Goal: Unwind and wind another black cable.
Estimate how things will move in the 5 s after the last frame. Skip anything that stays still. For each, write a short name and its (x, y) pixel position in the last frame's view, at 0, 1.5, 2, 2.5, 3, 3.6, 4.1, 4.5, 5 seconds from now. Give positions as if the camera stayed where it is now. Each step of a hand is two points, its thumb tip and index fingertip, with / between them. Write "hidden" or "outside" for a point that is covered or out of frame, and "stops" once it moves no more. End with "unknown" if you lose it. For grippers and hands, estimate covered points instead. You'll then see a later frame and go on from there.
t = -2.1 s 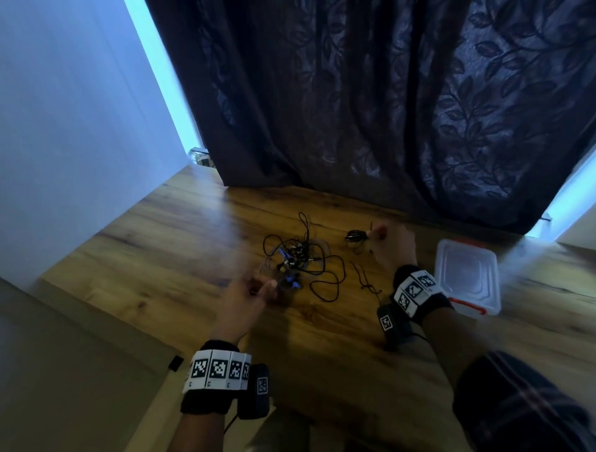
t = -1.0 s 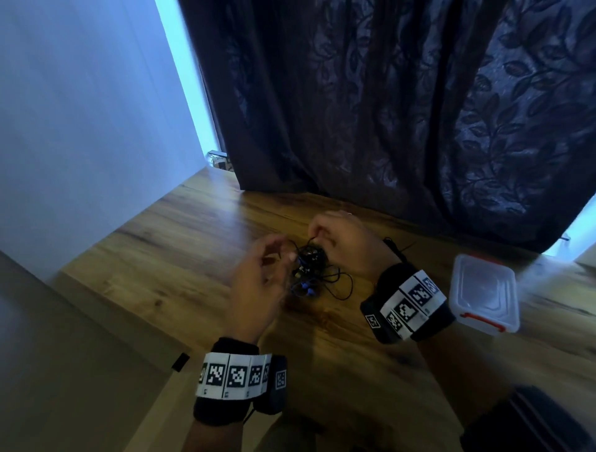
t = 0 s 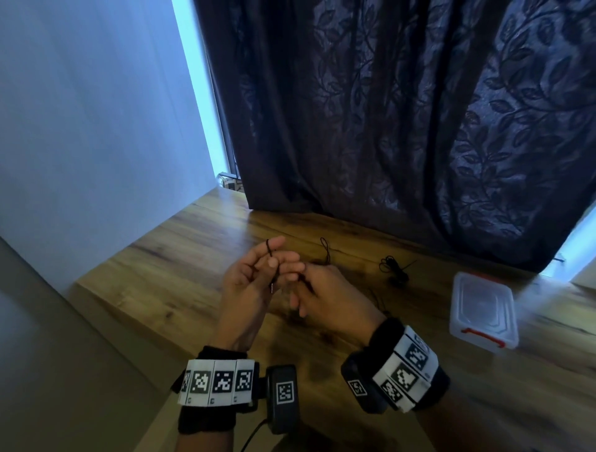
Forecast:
black earphone cable with pale tips: (274, 261) (295, 269) (291, 267) (292, 265) (294, 257) (285, 271) (284, 275) (271, 263) (283, 262)
left hand: (275, 259)/(284, 240) (287, 278)/(298, 259) (291, 272)/(302, 252) (293, 272)/(308, 262) (295, 262)/(310, 245) (290, 285)/(284, 241) (289, 285)/(300, 274) (273, 271)/(278, 252) (282, 268)/(294, 259)
right hand: (290, 279)/(284, 290) (312, 269)/(303, 261) (304, 290)/(290, 289) (313, 271)/(304, 268) (310, 266)/(292, 257) (310, 290)/(300, 287) (306, 275)/(295, 269) (340, 265)/(329, 260) (307, 248)/(299, 251)

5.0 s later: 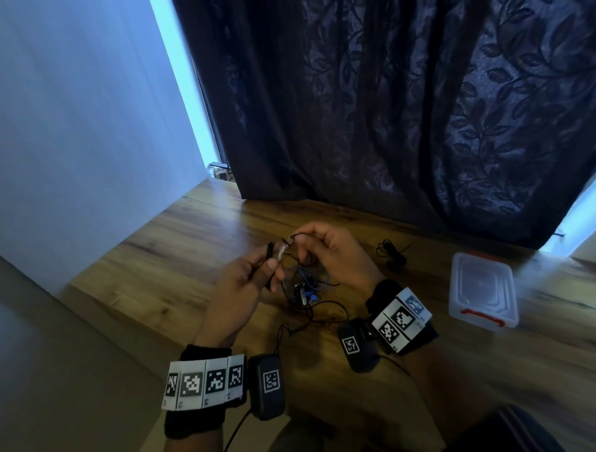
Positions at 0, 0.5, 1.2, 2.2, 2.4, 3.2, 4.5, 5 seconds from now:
black earphone cable with pale tips: (275, 253) (279, 252) (257, 239) (282, 241) (271, 248) (302, 264) (313, 272) (310, 272)
left hand: (273, 259)/(286, 250) (277, 254)/(296, 251) (265, 245)/(259, 211) (284, 250)/(291, 224) (277, 253)/(293, 246) (295, 270)/(315, 267) (307, 261)/(313, 279) (304, 259)/(314, 275)
right hand: (299, 237)/(291, 241) (299, 240)/(286, 244) (296, 300)/(286, 302) (300, 276)/(290, 285) (288, 304)/(293, 326) (321, 246)/(308, 227) (315, 260)/(310, 265) (316, 259)/(312, 259)

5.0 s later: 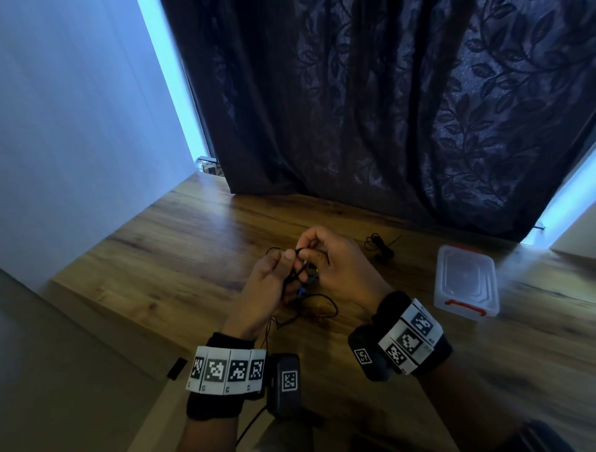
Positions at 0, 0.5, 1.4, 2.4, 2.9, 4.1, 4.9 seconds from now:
black earphone cable with pale tips: (297, 264) (297, 270) (305, 269) (301, 270) (303, 272) (307, 277) (285, 272)
left hand: (291, 251)/(301, 267) (294, 260)/(294, 262) (305, 271)/(303, 272) (305, 268)/(305, 271) (308, 267)/(312, 273) (317, 281)/(317, 277) (288, 274)/(289, 271)
right hand: (304, 251)/(299, 251) (305, 259)/(295, 254) (315, 268)/(308, 259) (315, 266)/(312, 256) (319, 272)/(312, 261) (331, 275)/(325, 265) (364, 276)/(375, 287)

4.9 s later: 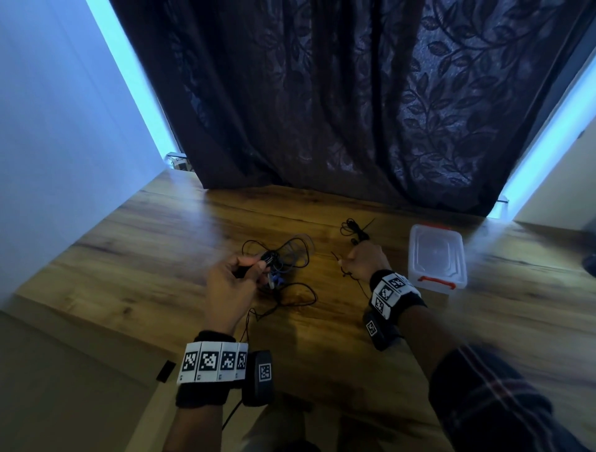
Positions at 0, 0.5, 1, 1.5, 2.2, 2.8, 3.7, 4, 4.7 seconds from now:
black earphone cable with pale tips: (257, 264) (257, 264) (266, 261) (286, 263) (281, 257) (273, 256) (265, 257) (267, 252) (268, 252)
black twist tie: (361, 284) (372, 285) (376, 293) (344, 281) (299, 265) (286, 264) (278, 243) (274, 253) (274, 254)
left hand: (261, 265)/(261, 262) (261, 264)/(262, 262) (268, 263)/(268, 260) (286, 264)/(285, 260) (280, 261)/(274, 256) (272, 258)/(272, 258) (274, 256)/(279, 249) (269, 252)/(271, 244) (269, 253)/(269, 244)
right hand: (340, 261)/(351, 271) (354, 255)/(354, 257) (348, 253)/(341, 259) (296, 265)/(291, 254) (293, 264)/(285, 253) (286, 263)/(286, 258) (279, 254)/(282, 241) (277, 266)/(275, 254) (276, 267)/(274, 256)

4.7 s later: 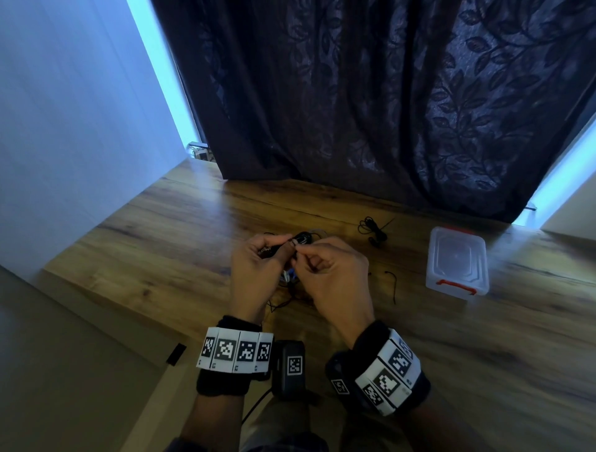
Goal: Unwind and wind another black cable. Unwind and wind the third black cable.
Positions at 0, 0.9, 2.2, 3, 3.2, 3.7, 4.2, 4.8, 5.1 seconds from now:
black earphone cable with pale tips: (289, 244) (286, 251) (286, 256) (332, 273) (336, 282) (324, 287) stops
black earphone cable with silver earbuds: (287, 298) (287, 298) (287, 298) (287, 298) (287, 298) (283, 264) (249, 228) (254, 216) (239, 237)
black twist tie: (295, 246) hidden (307, 251) (352, 271) hidden hidden hidden hidden hidden
left hand: (290, 245)/(290, 236) (301, 248)/(302, 244) (310, 261)/(309, 256) (263, 252)/(265, 251) (241, 250)/(246, 251) (231, 256)/(239, 254) (252, 248)/(259, 247) (226, 237)/(226, 235) (245, 240)/(244, 234)
right hand: (296, 260)/(296, 248) (301, 246)/(299, 244) (313, 242)/(309, 240) (350, 269)/(349, 269) (354, 285)/(354, 283) (275, 282)/(282, 283) (279, 210)/(275, 211) (314, 195)/(311, 194) (273, 247)/(274, 203)

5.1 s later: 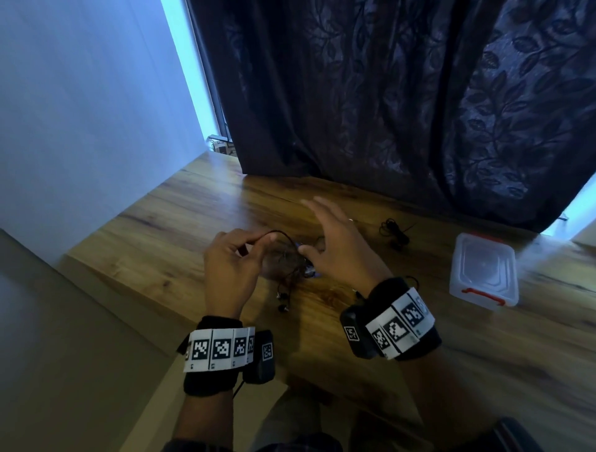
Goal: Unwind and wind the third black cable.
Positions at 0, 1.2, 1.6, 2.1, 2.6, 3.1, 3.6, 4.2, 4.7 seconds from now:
black earphone cable with silver earbuds: (279, 236) (272, 241) (265, 236) (259, 238) (274, 235) (258, 241) (272, 238) (274, 241) (266, 230)
left hand: (274, 238)/(274, 231) (269, 235)/(278, 244) (254, 241)/(270, 252) (264, 247)/(268, 216) (263, 244)/(286, 228) (258, 243)/(265, 212) (269, 244)/(289, 226) (269, 237)/(289, 232) (270, 229)/(280, 204)
right hand: (300, 246)/(302, 201) (282, 230)/(274, 231) (283, 220)/(275, 214) (276, 267)/(272, 277) (288, 213)/(280, 214) (267, 286)/(268, 293) (291, 218)/(279, 219) (283, 232)/(279, 234) (292, 244)/(275, 242)

